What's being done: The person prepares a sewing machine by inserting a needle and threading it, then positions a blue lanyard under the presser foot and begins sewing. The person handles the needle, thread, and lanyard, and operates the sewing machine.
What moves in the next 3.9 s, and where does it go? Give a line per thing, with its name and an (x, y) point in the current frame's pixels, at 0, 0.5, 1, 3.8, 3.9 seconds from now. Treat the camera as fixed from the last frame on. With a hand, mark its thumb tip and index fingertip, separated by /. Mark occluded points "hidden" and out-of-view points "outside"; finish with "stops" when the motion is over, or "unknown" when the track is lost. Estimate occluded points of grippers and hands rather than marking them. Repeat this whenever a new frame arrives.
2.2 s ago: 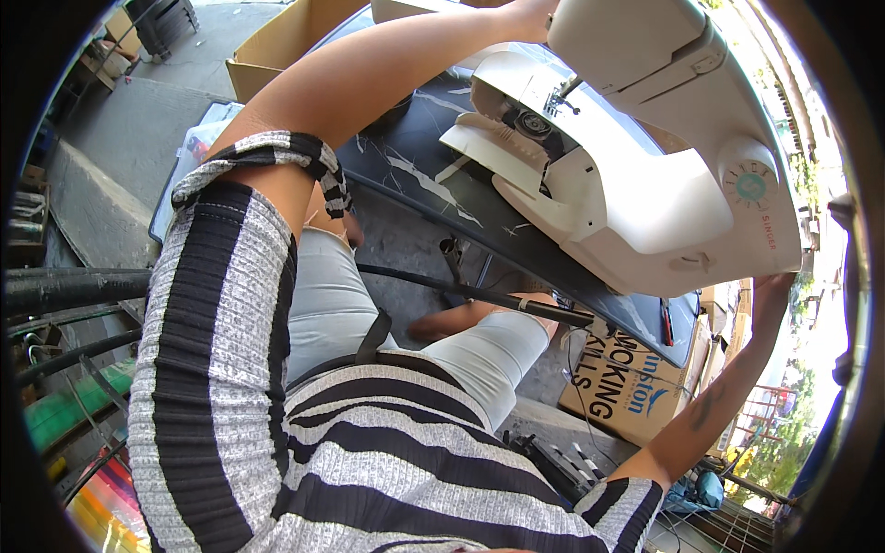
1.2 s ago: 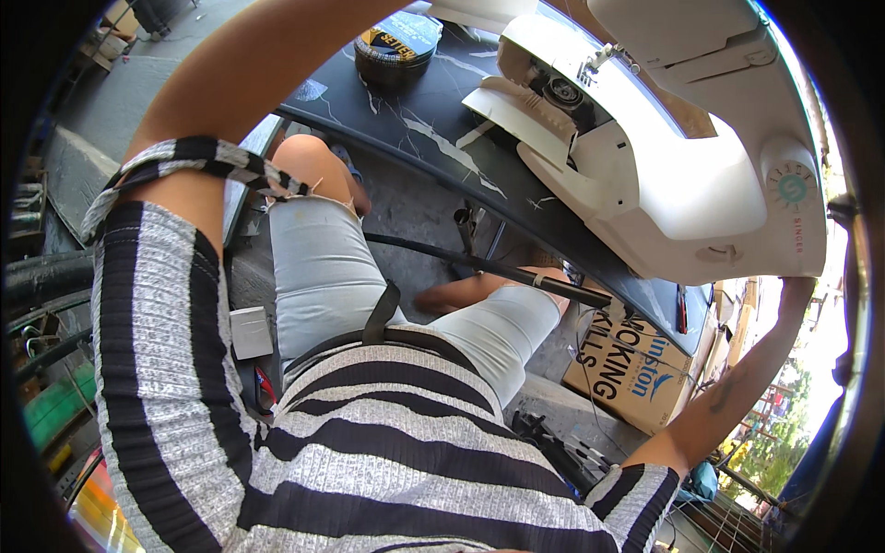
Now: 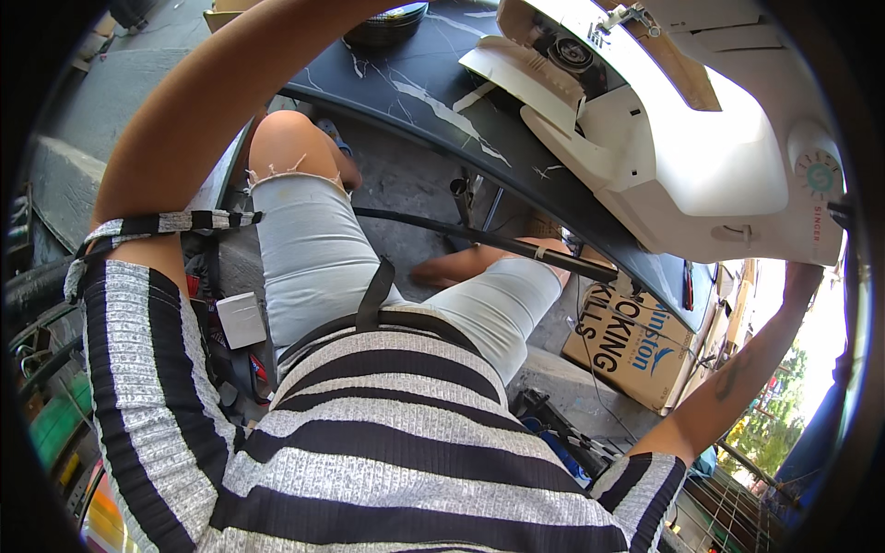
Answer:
blue-handled thread snips: (687, 286) (687, 286) (687, 286) outside outside
right hand: (811, 230)/(803, 222) (813, 231)/(804, 226) (791, 273)/(781, 277) outside outside

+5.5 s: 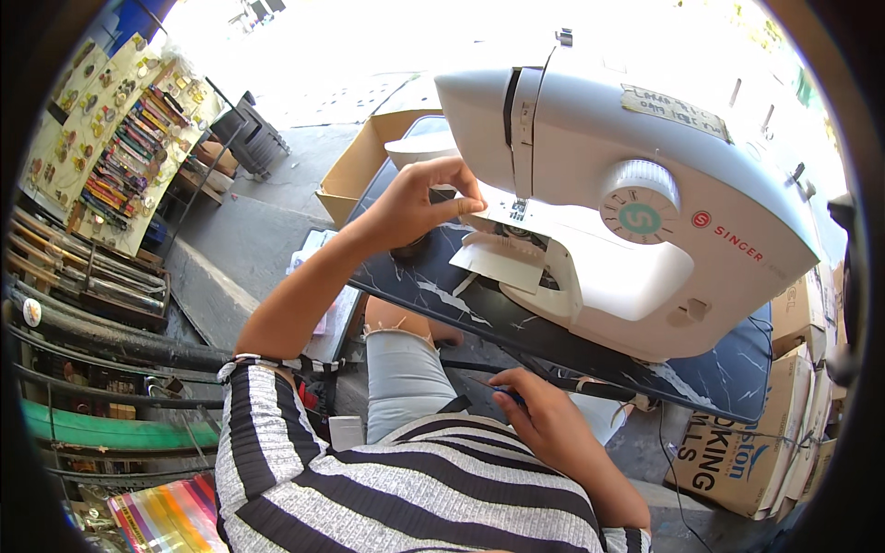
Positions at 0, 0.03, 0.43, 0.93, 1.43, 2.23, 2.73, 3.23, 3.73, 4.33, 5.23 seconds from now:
white sewing machine extension table: (419, 148) (419, 148) (419, 148) (419, 148) (419, 148) (419, 148) (419, 148) (419, 148) (419, 148) (419, 148) (453, 153)
blue-handled thread snips: (501, 390) (500, 390) (484, 348) (419, 286) (410, 271) (403, 266) (403, 331) (424, 388) (477, 402) (681, 423) (760, 360)
left hand: (482, 212)/(474, 205) (480, 206)/(474, 201) (415, 199)/(418, 208) (377, 232)/(382, 234) (374, 224)/(379, 234) (372, 224)/(375, 234) (325, 333)/(324, 317) (483, 234)/(481, 191) (469, 165)/(471, 150) (473, 155)/(471, 128) (436, 164)/(411, 119)
right hand: (498, 400)/(499, 384) (495, 400)/(496, 384) (485, 352)/(471, 340) (419, 272)/(397, 270) (416, 255)/(394, 270) (405, 251)/(391, 264) (400, 341)/(391, 333) (428, 409)/(421, 375) (477, 423)/(472, 381) (668, 433)/(690, 385) (756, 360)/(764, 345)

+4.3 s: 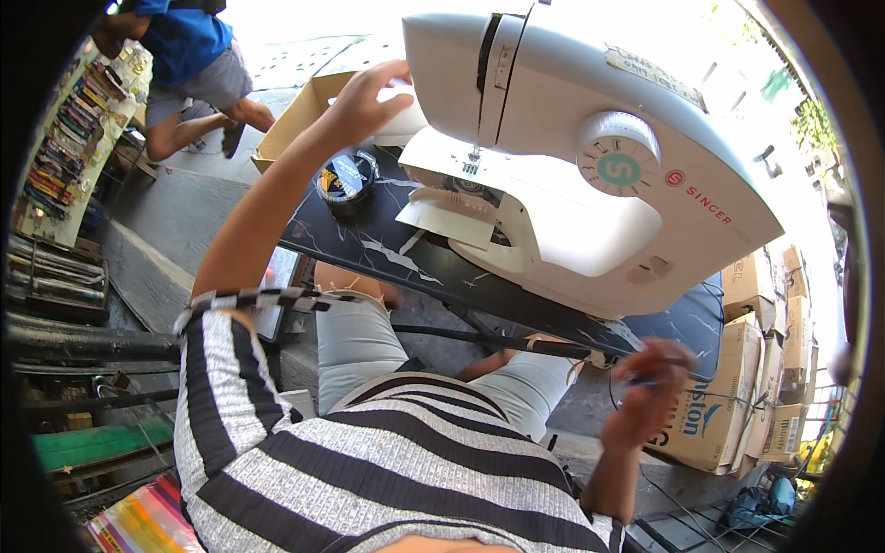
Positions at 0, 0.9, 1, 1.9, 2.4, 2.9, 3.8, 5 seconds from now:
white Singer sewing machine: (606, 187) (606, 187) (606, 187) (606, 187) (600, 200) (596, 195) (543, 147) (612, 181)
white sewing machine extension table: (398, 122) (399, 110) (396, 109) (446, 207) (462, 210) (467, 205) (464, 225) (463, 230)
blue-handled thread snips: (647, 379) (711, 324) (704, 330) stops
left hand: (424, 109)/(423, 83) (381, 121)/(357, 76) (383, 127)/(365, 84) (434, 237)/(412, 143) (466, 238)/(403, 150) (452, 234)/(395, 150) (402, 224)/(376, 169) (457, 247)/(406, 171)
right hand: (635, 388)/(652, 342) (707, 322)/(715, 309) (703, 328)/(710, 312) (709, 301)/(725, 285) (653, 291)/(690, 278) (642, 289)/(689, 275) (697, 226)/(721, 222) (672, 237)/(675, 227)

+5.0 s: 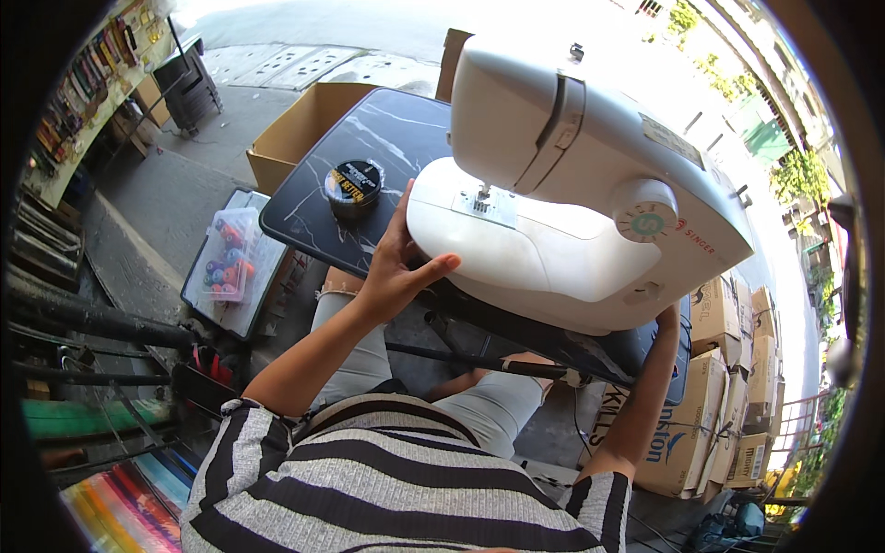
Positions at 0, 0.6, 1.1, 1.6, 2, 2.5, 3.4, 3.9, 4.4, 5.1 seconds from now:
white Singer sewing machine: (602, 214) (472, 153) stops
white sewing machine extension table: (470, 242) (442, 252) stops
bunch of blue printed lanyards: hidden hidden hidden hidden hidden hidden hidden hidden (392, 490) (447, 393)
left hand: (457, 260)/(414, 184) (375, 224)/(325, 144) (393, 211)/(365, 146) (397, 207)/(362, 135) (398, 204)/(365, 132) (398, 198)/(365, 130) (385, 174)/(326, 126) (225, 214)/(192, 207) (426, 520)/(458, 355) (372, 386)/(380, 386)
right hand: (645, 273)/(648, 264) (661, 277)/(666, 267) (648, 246)/(655, 239) (374, 287)/(365, 267) (371, 327)/(359, 312) (389, 333)/(375, 321) unknown

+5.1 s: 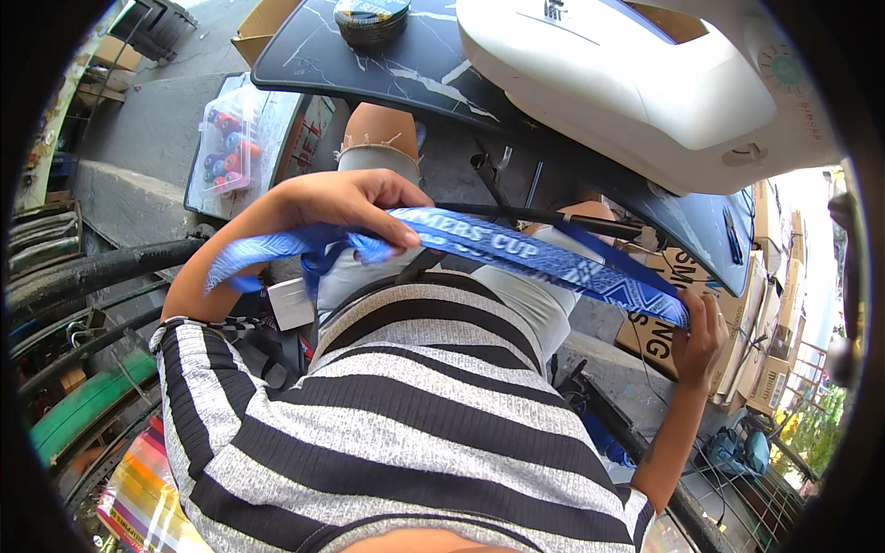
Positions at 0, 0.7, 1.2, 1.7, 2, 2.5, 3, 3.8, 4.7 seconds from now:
bunch of blue printed lanyards: (512, 252) (424, 246) (420, 258) (418, 260) (422, 253) (447, 261) (432, 267) stops
blue printed lanyard: hidden hidden hidden hidden hidden hidden (512, 260) outside (267, 43)
left hand: (422, 247)/(429, 246) (330, 212)/(331, 237) (289, 220)/(284, 231) (284, 221)/(284, 225) (367, 201)/(361, 193) (442, 259)/(451, 243) (494, 271)/(477, 270) unknown
right hand: (682, 321)/(686, 292) (569, 301)/(567, 280) (562, 310)/(567, 284) (601, 292)/(595, 276) (517, 275)/(519, 261) (495, 269)/(493, 260) (552, 269)/(543, 256) (482, 117)/(444, 105) outside

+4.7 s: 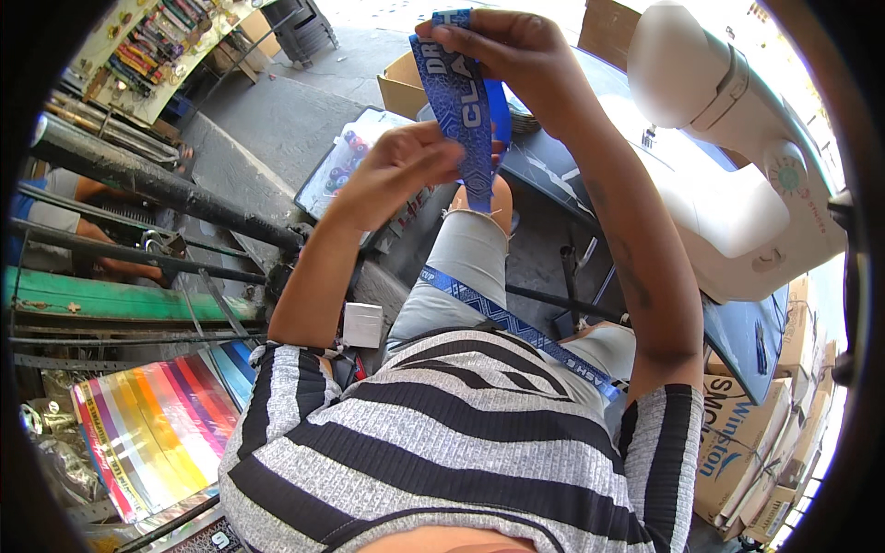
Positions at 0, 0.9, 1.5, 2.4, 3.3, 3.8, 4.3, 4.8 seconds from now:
blue printed lanyard: (467, 104) (487, 109) (497, 87) (528, 87) (529, 111) (531, 117) (530, 136) (510, 317)
left hand: (436, 127)/(476, 128) (513, 210)/(521, 130) (513, 216)/(536, 197) (527, 214)/(543, 145) (527, 209)/(558, 184) (535, 214)/(559, 201) (472, 196)/(539, 160) (379, 235)/(375, 242)
right hand: (440, 42)/(431, 38) (476, 11)/(461, 18) (489, 6)/(478, 6) outside outside outside (518, 102)/(502, 96) (683, 401)/(683, 396)

